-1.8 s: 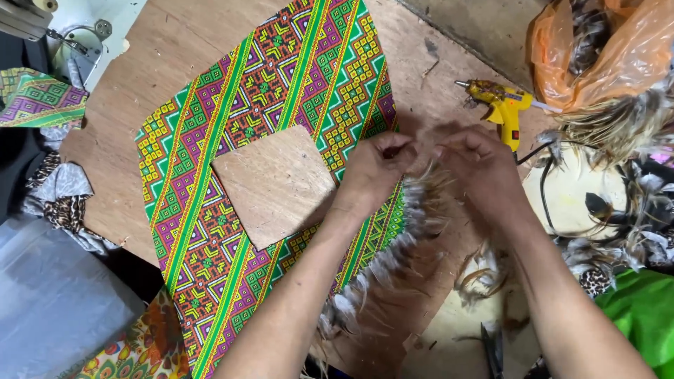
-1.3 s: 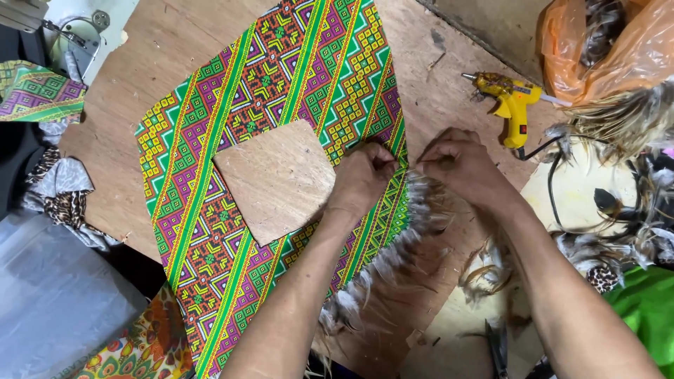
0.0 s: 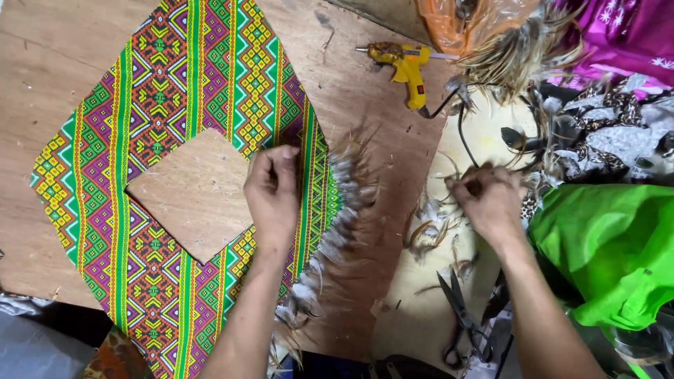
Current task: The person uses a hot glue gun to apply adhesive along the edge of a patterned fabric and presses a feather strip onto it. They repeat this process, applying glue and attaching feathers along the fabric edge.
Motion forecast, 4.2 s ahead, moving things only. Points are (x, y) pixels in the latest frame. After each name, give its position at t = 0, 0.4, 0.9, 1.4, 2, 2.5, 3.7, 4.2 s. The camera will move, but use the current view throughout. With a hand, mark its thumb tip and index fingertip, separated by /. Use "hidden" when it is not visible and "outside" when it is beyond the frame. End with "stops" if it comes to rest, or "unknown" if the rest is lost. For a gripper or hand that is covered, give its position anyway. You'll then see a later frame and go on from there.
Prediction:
small brown and white feather: hidden (475, 200) (375, 185) (377, 242) (456, 291) (422, 268) (328, 135) (335, 142)
left hand: (283, 153)/(294, 152) (451, 212)/(449, 218) (375, 180)/(379, 172) (369, 240)/(368, 237) (450, 313)/(455, 305) (418, 266)/(419, 259) (307, 145)/(311, 136) (318, 148)/(318, 144)
right hand: (454, 189)/(460, 188) (488, 187)/(491, 185) (467, 224)/(464, 214) (410, 237)/(411, 238) (458, 279)/(462, 285) (424, 276)/(422, 258) (323, 129)/(336, 134) (333, 138)/(349, 142)

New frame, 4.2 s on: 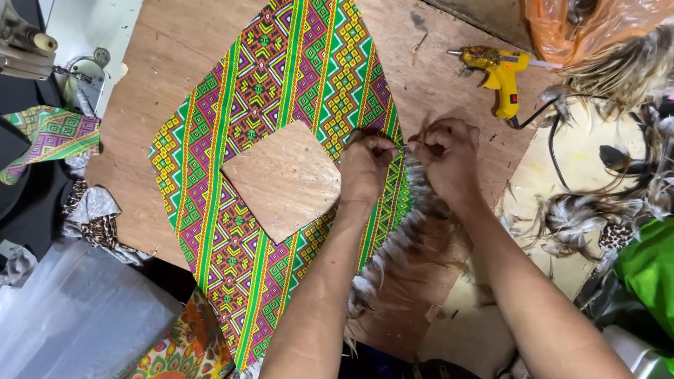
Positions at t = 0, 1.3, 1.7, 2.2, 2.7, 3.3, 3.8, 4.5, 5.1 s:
small brown and white feather: hidden hidden hidden hidden hidden hidden (478, 273) (465, 261) (426, 179)
left hand: (394, 149)/(395, 146) (397, 170)/(398, 153) (398, 169)/(400, 152) (398, 169)/(401, 153) (398, 171)/(400, 151) (384, 159)/(375, 164) (403, 215)/(412, 220) (468, 257)/(474, 237) (422, 187)/(419, 182)
right hand: (410, 141)/(426, 147) (408, 144)/(418, 144) (407, 147)/(417, 146) (408, 145)/(417, 145) (448, 140)/(456, 122) (515, 246)/(518, 244) (475, 276)/(467, 271) (458, 269)/(455, 260) (429, 180)/(431, 176)

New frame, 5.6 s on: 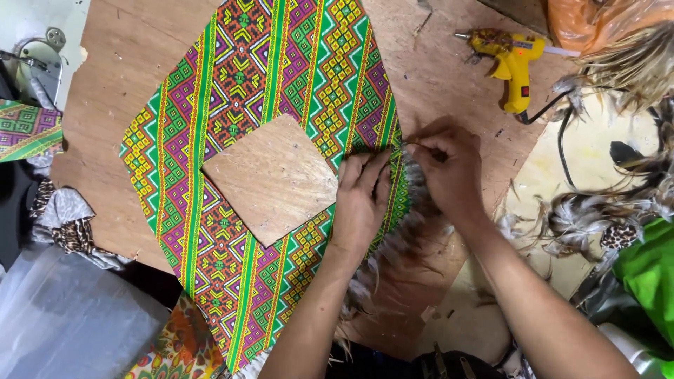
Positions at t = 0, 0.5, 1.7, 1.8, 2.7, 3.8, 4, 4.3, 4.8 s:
yellow hot glue gun: (512, 59) (512, 59) (512, 59) (512, 59) (512, 59) (514, 56) (514, 64) (473, 95) (438, 86)
left hand: (386, 168)/(391, 152) (387, 179)/(399, 156) (386, 177)/(393, 151) (389, 178)/(395, 150) (393, 177)/(395, 156) (351, 163)/(354, 164) stops
right hand: (403, 142)/(414, 140) (407, 139)/(412, 145) (509, 225)/(520, 215) (487, 203)/(501, 200) (411, 149)/(412, 142) (502, 91)/(508, 80) (496, 109)/(501, 83) (463, 126)/(456, 103) (434, 108)/(428, 84)

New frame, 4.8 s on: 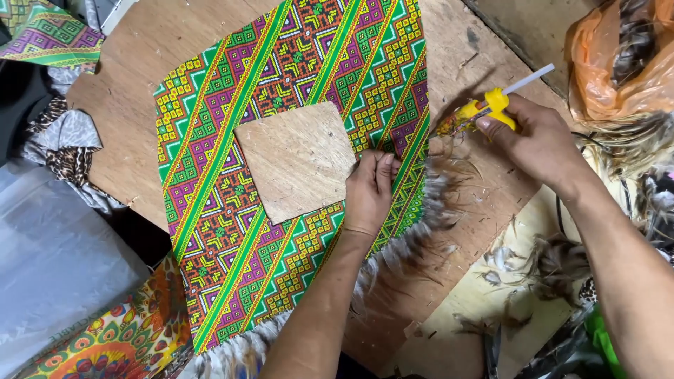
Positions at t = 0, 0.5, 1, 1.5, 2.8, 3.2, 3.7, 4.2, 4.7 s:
yellow hot glue gun: (482, 111) (478, 114) (516, 82) (509, 87) stops
small brown and white feather: hidden hidden hidden (509, 270) (517, 280) (495, 264) (499, 147) (442, 149) (434, 152)
left hand: (388, 158)/(389, 164) (388, 158)/(389, 164) (387, 158)/(386, 159) (405, 172)/(406, 201) (526, 292)/(529, 280) (494, 253)/(491, 251) (431, 157)/(429, 149) (412, 152)/(419, 144) (417, 159)/(427, 149)
right hand: (482, 124)/(478, 104) (476, 126)/(475, 116) (541, 85)/(552, 87) (519, 280)/(516, 274) (518, 278)/(511, 281) (493, 264)/(498, 249) (505, 151)/(499, 141) (445, 145)/(445, 143) (439, 152)/(437, 152)

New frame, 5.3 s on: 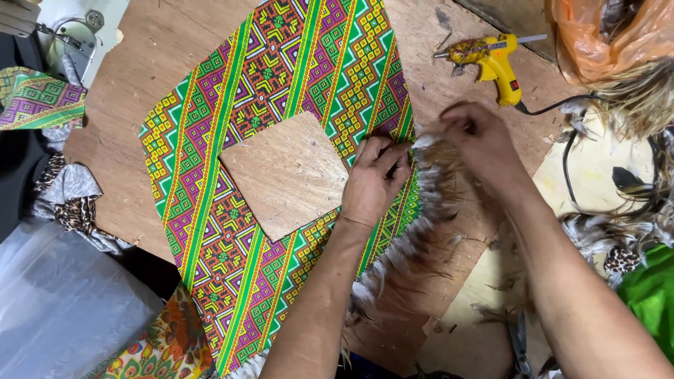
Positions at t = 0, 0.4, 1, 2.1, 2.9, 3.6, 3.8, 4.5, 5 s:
left hand: (403, 158)/(410, 147) (392, 150)/(390, 147) (394, 147)/(392, 142) (407, 157)/(402, 137) (388, 148)/(390, 129) (407, 148)/(399, 143) (410, 148)/(397, 139) (411, 151)/(398, 139) (404, 147)/(397, 137)
right hand: (441, 128)/(440, 117) (437, 130)/(444, 129) (443, 129)/(434, 124) (424, 141)/(420, 142) (427, 154)/(432, 152) (421, 149)/(434, 146) (425, 148)/(435, 146) (423, 155)/(432, 129) (431, 160)/(426, 115)

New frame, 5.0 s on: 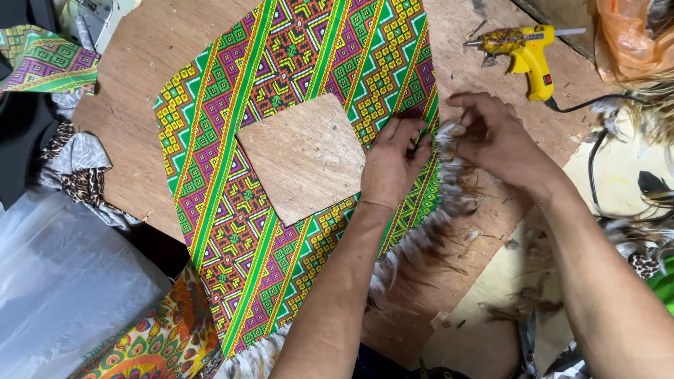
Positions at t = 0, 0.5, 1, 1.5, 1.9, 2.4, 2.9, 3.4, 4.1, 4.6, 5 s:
small brown and white feather: hidden hidden hidden hidden hidden hidden hidden hidden (565, 350) (515, 211) (459, 105)
left hand: (428, 138)/(423, 126) (435, 138)/(425, 129) (435, 138)/(424, 131) (427, 131)/(427, 126) (424, 126)/(425, 121) (303, 167)/(317, 172) (336, 267)/(335, 275) (351, 329)/(343, 363) (568, 358)/(552, 345) (494, 210)/(496, 205) (420, 106)/(424, 105)
right hand: (455, 153)/(453, 106) (456, 150)/(452, 105) (443, 151)/(445, 119) (447, 139)/(450, 130) (450, 139)/(450, 115) (554, 247)/(539, 244) outside/(439, 369) (562, 338)/(546, 336) (570, 349)/(565, 354) (520, 208)/(521, 212) (458, 109)/(465, 98)

